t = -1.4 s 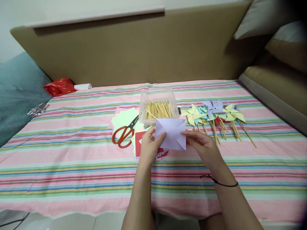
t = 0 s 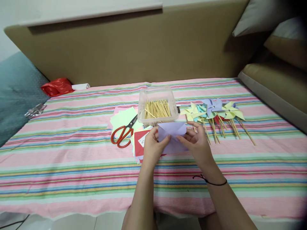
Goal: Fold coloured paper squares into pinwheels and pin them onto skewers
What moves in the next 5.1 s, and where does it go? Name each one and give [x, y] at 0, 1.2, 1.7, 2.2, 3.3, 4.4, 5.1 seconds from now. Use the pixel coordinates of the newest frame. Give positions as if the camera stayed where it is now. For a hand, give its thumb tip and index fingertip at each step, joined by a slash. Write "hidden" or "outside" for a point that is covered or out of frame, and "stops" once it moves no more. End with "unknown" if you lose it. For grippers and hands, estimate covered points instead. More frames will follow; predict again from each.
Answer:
purple paper square: [172, 137] [172, 137] [172, 137] [171, 137] [176, 146] [175, 151] [175, 150]
left hand: [172, 136]/[167, 130] [174, 135]/[166, 128] [173, 134]/[166, 128] [173, 135]/[165, 128] [176, 141]/[170, 130] [174, 145]/[173, 140] [174, 144]/[173, 142]
right hand: [177, 136]/[186, 124] [176, 135]/[184, 123] [176, 135]/[185, 122] [175, 136]/[184, 123] [176, 144]/[180, 129] [177, 148]/[177, 129] [175, 147]/[176, 130]

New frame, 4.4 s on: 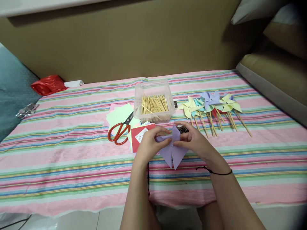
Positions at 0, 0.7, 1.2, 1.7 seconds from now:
purple paper square: [172, 146] [172, 145] [171, 145] [173, 138]
left hand: [171, 140]/[170, 135] [170, 139]/[170, 137] [171, 139]/[170, 136] [172, 134]/[163, 122]
right hand: [174, 143]/[174, 124] [172, 142]/[173, 125] [171, 142]/[172, 126] [175, 134]/[181, 123]

